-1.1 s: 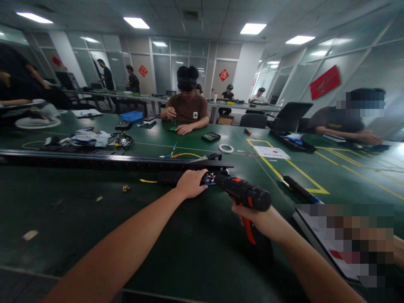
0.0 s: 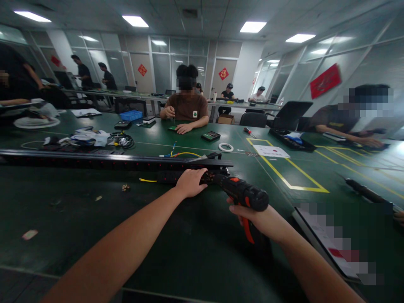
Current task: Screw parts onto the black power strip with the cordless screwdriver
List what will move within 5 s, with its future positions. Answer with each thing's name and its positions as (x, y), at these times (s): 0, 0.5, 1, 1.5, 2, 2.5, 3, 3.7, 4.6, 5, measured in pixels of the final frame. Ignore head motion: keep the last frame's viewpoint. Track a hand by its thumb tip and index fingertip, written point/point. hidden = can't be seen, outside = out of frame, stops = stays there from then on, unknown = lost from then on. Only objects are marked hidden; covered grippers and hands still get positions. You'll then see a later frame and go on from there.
right hand: (230, 208)/(229, 202) (230, 208)/(235, 209) (230, 208)/(235, 210) (230, 209)/(235, 209) (231, 209)/(235, 208) (230, 209)/(232, 208) (230, 209)/(232, 208) (230, 209)/(234, 209) stops

